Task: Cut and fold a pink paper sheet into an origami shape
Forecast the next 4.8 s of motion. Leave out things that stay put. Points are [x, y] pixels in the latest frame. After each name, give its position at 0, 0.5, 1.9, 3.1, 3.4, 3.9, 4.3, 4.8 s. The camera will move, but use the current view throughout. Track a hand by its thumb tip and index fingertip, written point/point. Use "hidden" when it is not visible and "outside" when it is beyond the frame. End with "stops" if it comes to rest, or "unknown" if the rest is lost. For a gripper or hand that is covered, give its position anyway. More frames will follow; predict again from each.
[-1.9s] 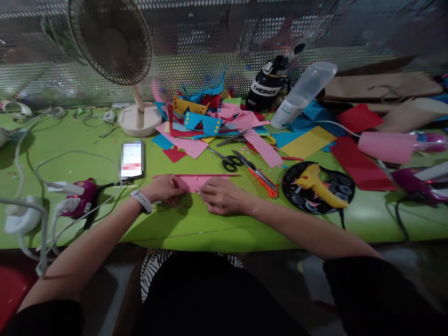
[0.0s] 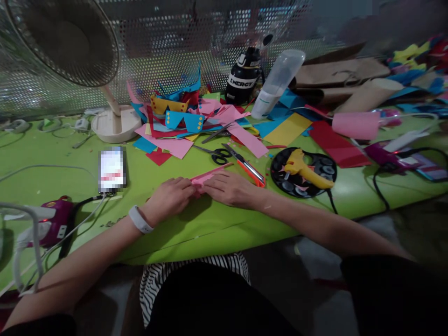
folded pink origami paper: [198, 183] [199, 184] [209, 189] [196, 189] stops
left hand: [195, 196]/[198, 195] [194, 198]/[189, 194] [208, 213]/[209, 198] [193, 206]/[188, 201] [191, 204]/[195, 197] [191, 207]/[193, 201] [193, 208]/[199, 199] [191, 206]/[193, 202]
right hand: [210, 190]/[202, 189] [209, 194]/[206, 191] [216, 192]/[213, 191] [208, 185]/[201, 187] [208, 188]/[203, 189] [205, 189]/[204, 188] [204, 193]/[205, 190] [201, 183]/[204, 186]

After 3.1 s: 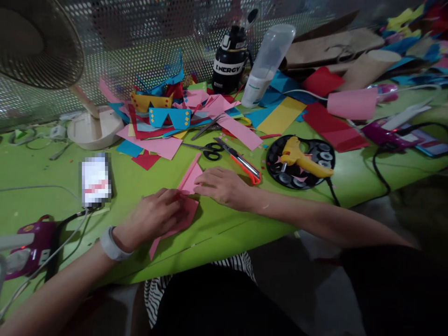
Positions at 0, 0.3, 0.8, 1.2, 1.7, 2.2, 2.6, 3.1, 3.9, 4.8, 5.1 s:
left hand: [186, 214]/[181, 208] [184, 212]/[187, 202] [184, 214]/[186, 207] [186, 216]/[191, 205] [184, 214]/[186, 208] [187, 213]/[190, 203] [192, 217]/[187, 205] [194, 218]/[187, 206] [197, 220]/[193, 196] [192, 218]/[192, 201] [192, 217]/[185, 206]
right hand: [200, 189]/[193, 191] [201, 192]/[196, 192] [197, 193]/[196, 191] [197, 198]/[198, 193] [192, 187]/[196, 189] [192, 186]/[194, 188] [194, 186]/[196, 188] [197, 184]/[196, 185] [197, 185]/[195, 185] [196, 188]/[196, 186] [193, 192]/[197, 189]

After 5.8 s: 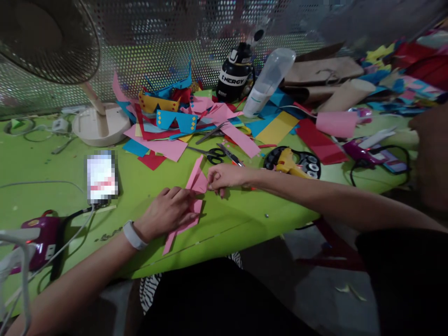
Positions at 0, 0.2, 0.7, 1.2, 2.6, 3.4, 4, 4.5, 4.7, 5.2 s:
folded pink origami paper: [195, 193] [195, 194] [193, 195] [189, 199] [194, 202] [191, 210] stops
left hand: [198, 215]/[195, 201] [198, 215]/[193, 204] [198, 216]/[193, 207] [193, 194]/[187, 168] [195, 226]/[200, 218] [180, 226]/[188, 220] [181, 219]/[181, 216] [178, 216]/[176, 219] stops
right hand: [205, 192]/[210, 187] [198, 195]/[207, 193] [198, 194]/[206, 192] [198, 197]/[205, 194] [193, 211]/[205, 211] [191, 204]/[193, 200] [192, 205]/[194, 201] [192, 204]/[193, 200] [192, 201]/[195, 196] [194, 206]/[194, 205]

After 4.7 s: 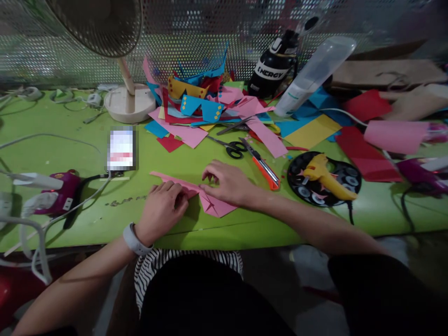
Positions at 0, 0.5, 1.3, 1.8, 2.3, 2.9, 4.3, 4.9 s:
left hand: [185, 197]/[183, 199] [185, 197]/[184, 200] [184, 198]/[183, 202] [181, 200]/[182, 202] [177, 213]/[184, 210] [178, 215]/[180, 215] [187, 194]/[187, 197] [188, 214]/[190, 198]
right hand: [202, 186]/[205, 181] [202, 191]/[202, 190] [193, 195]/[197, 195] stops

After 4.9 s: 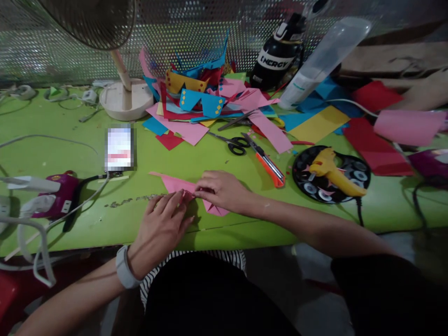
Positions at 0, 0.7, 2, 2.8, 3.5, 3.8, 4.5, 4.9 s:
left hand: [190, 215]/[191, 198] [198, 226]/[190, 198] [197, 223]/[190, 197] [195, 224]/[189, 199] [194, 225]/[190, 201] [195, 224]/[191, 199] [200, 227]/[190, 203] [200, 227]/[193, 201]
right hand: [193, 194]/[196, 194] [201, 184]/[202, 185] [202, 229]/[191, 195] [201, 225]/[190, 195] [201, 224]/[190, 195] [201, 224]/[190, 196] [195, 195]/[190, 161] [194, 198]/[184, 162]

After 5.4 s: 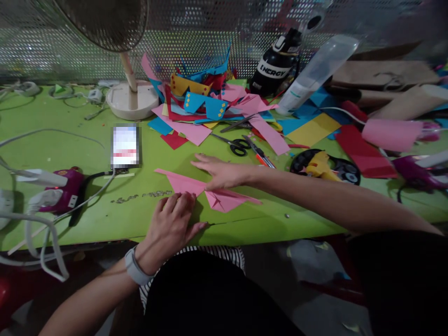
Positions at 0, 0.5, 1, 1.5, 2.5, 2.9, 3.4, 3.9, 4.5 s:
folded pink origami paper: [203, 191] [204, 192] [205, 193] [204, 193] [207, 185] [209, 180] [209, 188] stops
left hand: [205, 224]/[197, 197] [196, 199]/[191, 195] [202, 196]/[191, 210] [197, 203]/[184, 218] [194, 191]/[196, 193] [201, 190]/[202, 190] [209, 200]/[211, 194] [206, 209]/[212, 196] [214, 213]/[216, 187]
right hand: [204, 188]/[188, 162] [200, 194]/[185, 163] [200, 193]/[184, 162] [200, 195]/[184, 161] [209, 200]/[216, 188] [211, 187]/[217, 186] [216, 184]/[220, 182] [214, 181]/[221, 182] [215, 179]/[220, 181]

